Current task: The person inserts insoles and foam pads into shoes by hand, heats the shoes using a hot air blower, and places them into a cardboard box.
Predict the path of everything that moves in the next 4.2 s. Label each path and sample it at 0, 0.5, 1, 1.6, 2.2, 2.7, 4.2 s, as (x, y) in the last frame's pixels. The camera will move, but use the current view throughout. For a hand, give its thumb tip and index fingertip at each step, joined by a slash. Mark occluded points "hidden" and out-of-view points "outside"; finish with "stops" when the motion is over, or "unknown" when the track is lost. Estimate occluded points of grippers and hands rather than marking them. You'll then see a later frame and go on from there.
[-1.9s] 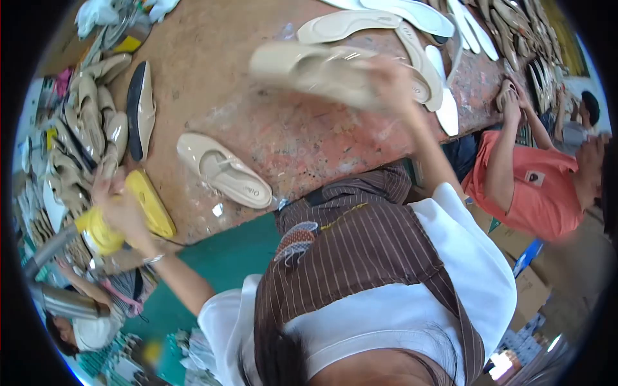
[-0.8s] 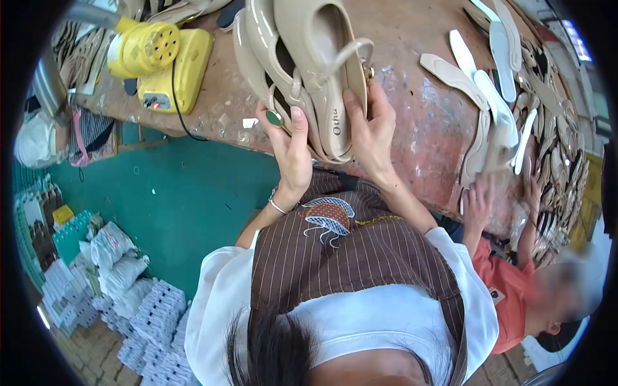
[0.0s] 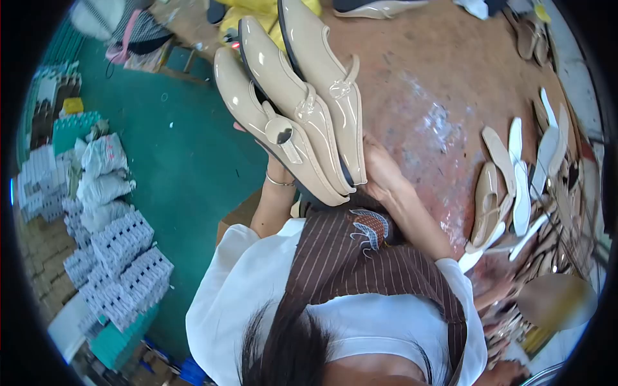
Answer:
stack of three glossy beige shoes: (295, 106) (160, 76) (147, 50) (132, 74) (246, 60) (208, 61) (294, 67)
left hand: (239, 121)/(257, 87) (141, 109)/(150, 86) (129, 77)/(139, 61) (116, 117)/(123, 95) (235, 109)/(240, 89) (219, 98)/(240, 78) (252, 110)/(268, 88)
right hand: (339, 144)/(328, 117) (408, 139)/(396, 131) (419, 145)/(412, 136) (416, 144)/(409, 136) (297, 154)/(296, 119) (290, 148)/(267, 131) (400, 151)/(394, 142)

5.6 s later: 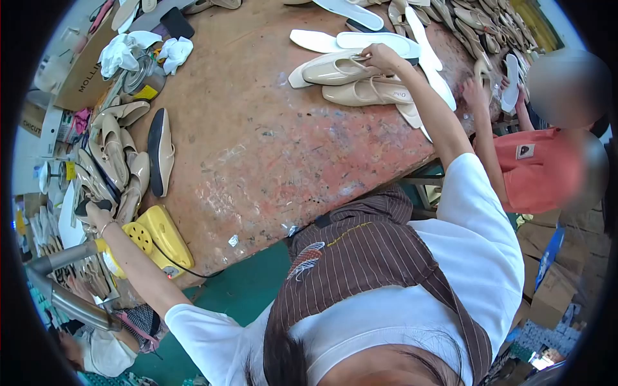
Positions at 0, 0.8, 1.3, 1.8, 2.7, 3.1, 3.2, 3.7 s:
pair of glossy beige mules: (355, 80) (360, 91) (223, 235) (170, 324) (164, 329) (171, 336) (183, 331) (94, 196)
left hand: (93, 201)/(86, 214) (209, 191)/(181, 192) (195, 279)/(196, 249) (169, 358)/(160, 338) (165, 363)/(156, 346) (180, 367)/(168, 352) (180, 359)/(171, 343) (93, 201)/(71, 215)
right hand: (364, 57)/(360, 53) (389, 92)/(387, 84) (249, 240)/(241, 241) (287, 202)/(283, 204) unknown

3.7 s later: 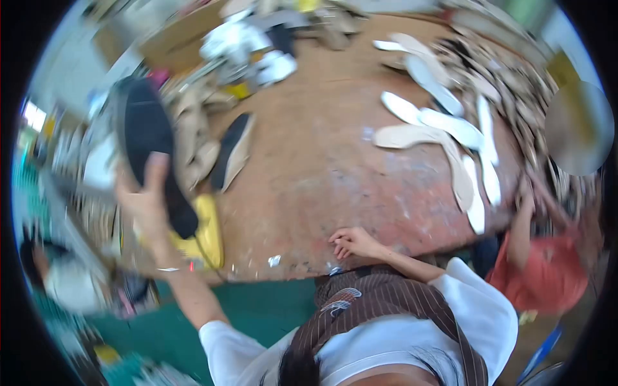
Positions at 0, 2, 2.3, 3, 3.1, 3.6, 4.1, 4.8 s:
pair of glossy beige mules: (153, 154) (154, 139) stops
beige strapped mule with Otha insole: hidden (429, 163) (429, 163) (419, 169) (400, 184) (375, 200) (371, 212) (291, 213)
beige Mary Jane shoe with exposed footbed: hidden hidden hidden (407, 125) (407, 125) (402, 126) (398, 173) (386, 180)
beige Otha insole: (410, 136) (410, 136) (410, 136) (410, 136) (410, 136) (410, 136) (410, 136) (436, 143)

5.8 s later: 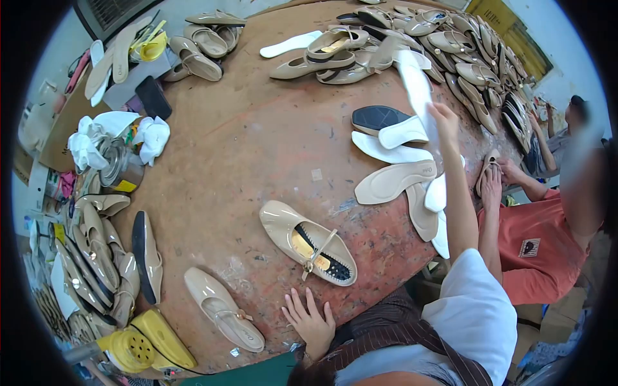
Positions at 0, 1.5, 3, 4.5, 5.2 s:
beige Mary Jane shoe: (311, 66) (305, 181) (311, 307) (312, 265) (304, 260)
beige Mary Jane shoe: hidden (390, 70) (399, 199) stops
beige Otha insole: (394, 181) (394, 181) (325, 299) (315, 283) (309, 274)
bluish-white insole: (417, 89) (441, 124) hidden hidden hidden
left hand: (328, 306)/(309, 291) (304, 212)/(285, 193) (288, 335)/(267, 330) (332, 333)/(328, 333) (352, 316)/(340, 307)
right hand: (427, 109)/(427, 106) (393, 93)/(395, 85) (320, 325)/(305, 327) (298, 274)/(295, 242) (313, 294)/(293, 285)

